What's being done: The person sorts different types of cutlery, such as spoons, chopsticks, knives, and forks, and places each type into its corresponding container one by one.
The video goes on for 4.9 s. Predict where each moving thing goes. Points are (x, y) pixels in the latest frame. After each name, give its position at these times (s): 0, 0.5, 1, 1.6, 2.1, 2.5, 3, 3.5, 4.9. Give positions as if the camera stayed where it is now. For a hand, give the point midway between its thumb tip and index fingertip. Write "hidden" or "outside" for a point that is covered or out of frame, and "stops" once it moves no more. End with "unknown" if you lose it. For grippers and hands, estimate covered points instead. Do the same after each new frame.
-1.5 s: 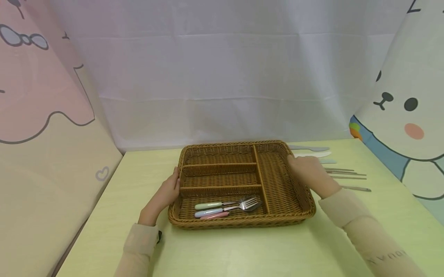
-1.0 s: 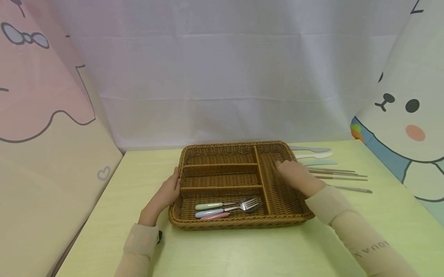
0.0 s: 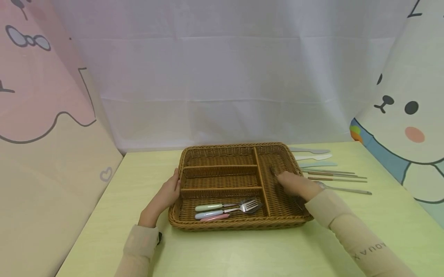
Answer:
long metal spoon: (341, 189) (341, 189) (341, 189) (341, 189) (341, 189) (341, 189) (341, 189) (341, 189) (338, 179)

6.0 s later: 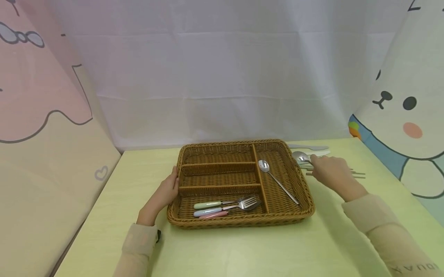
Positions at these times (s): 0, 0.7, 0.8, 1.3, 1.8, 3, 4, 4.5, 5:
long metal spoon: (321, 165) (298, 168) (296, 168) (289, 174) (285, 179) (283, 184) stops
right hand: (316, 171) (294, 165) (292, 165) (282, 168) (281, 175) (279, 180) (296, 164) (314, 170) (323, 174)

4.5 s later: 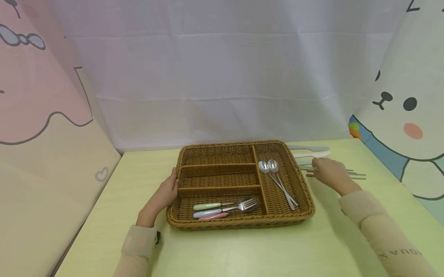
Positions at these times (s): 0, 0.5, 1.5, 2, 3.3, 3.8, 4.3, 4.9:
brown-handled metal chopstick: (336, 177) (336, 177) (338, 180) (338, 176) (305, 162) (278, 162) (255, 165) (232, 173)
right hand: (314, 171) (323, 175) (324, 174) (324, 172) (289, 158) (262, 163) (238, 166) (217, 177)

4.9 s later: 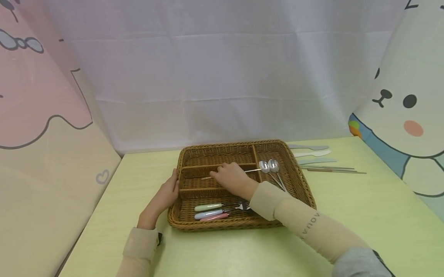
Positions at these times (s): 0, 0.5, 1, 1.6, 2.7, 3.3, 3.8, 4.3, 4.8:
brown-handled metal chopstick: (232, 174) (230, 179) (229, 184) hidden (232, 187) stops
right hand: (218, 178) (216, 182) (219, 181) (231, 171) (283, 157) (310, 164) (322, 170) stops

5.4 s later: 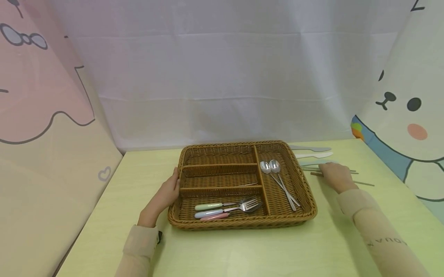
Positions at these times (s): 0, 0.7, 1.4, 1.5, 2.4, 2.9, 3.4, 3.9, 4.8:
brown-handled metal chopstick: (342, 179) (342, 176) (336, 169) (335, 168) (314, 160) (298, 157) (277, 160) (259, 165) (237, 173)
right hand: (324, 174) (325, 172) (319, 164) (318, 163) (292, 157) (279, 156) (259, 161) (243, 166) (222, 179)

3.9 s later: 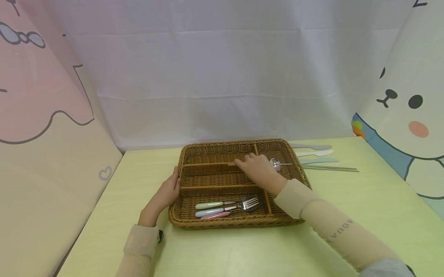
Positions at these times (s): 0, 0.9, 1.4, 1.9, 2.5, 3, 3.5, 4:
brown-handled metal chopstick: (259, 164) (237, 172) (234, 176) (230, 181) (227, 183) stops
right hand: (243, 165) (222, 178) (221, 181) (222, 180) (235, 170) (255, 160) (280, 153) (302, 155)

